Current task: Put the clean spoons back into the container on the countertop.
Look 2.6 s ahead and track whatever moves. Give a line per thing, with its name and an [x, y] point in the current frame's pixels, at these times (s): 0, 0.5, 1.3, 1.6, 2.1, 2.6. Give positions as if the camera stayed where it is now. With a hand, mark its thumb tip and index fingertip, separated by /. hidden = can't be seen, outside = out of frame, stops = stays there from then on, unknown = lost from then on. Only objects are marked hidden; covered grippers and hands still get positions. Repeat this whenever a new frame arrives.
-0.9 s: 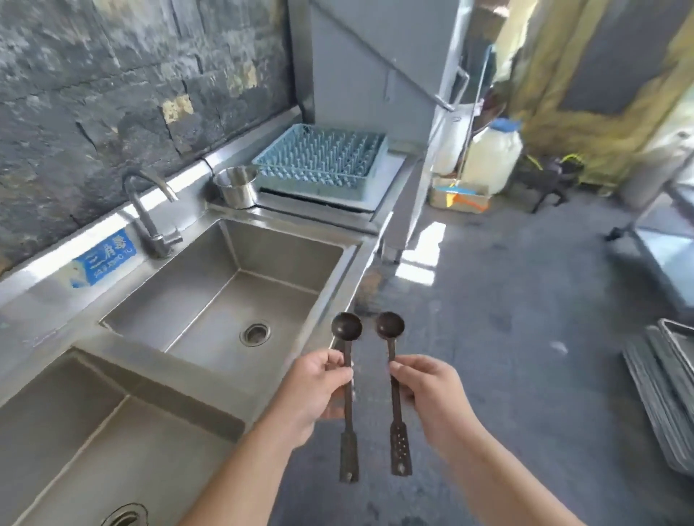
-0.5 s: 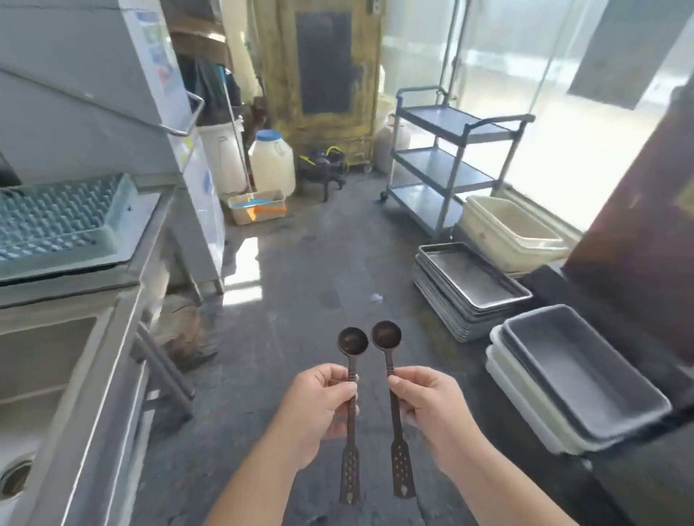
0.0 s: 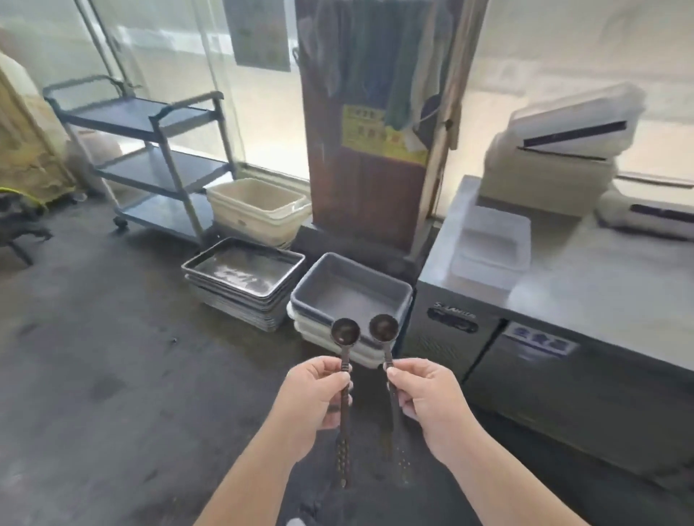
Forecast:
dark brown long-handled spoon: [345, 401] [401, 301] [482, 228] [482, 238] [474, 255] [472, 255]
dark brown long-handled spoon: [394, 399] [439, 313] [515, 240] [500, 245] [487, 261] [487, 262]
left hand: [347, 376]/[352, 372] [411, 284]/[414, 285] [488, 220]/[489, 222] [480, 231]/[484, 234] [471, 247]/[473, 251] [472, 257]/[473, 256]
right hand: [384, 374]/[380, 373] [440, 294]/[436, 290] [513, 230]/[509, 230] [499, 236]/[497, 236] [492, 254]/[489, 256] [489, 263]/[484, 261]

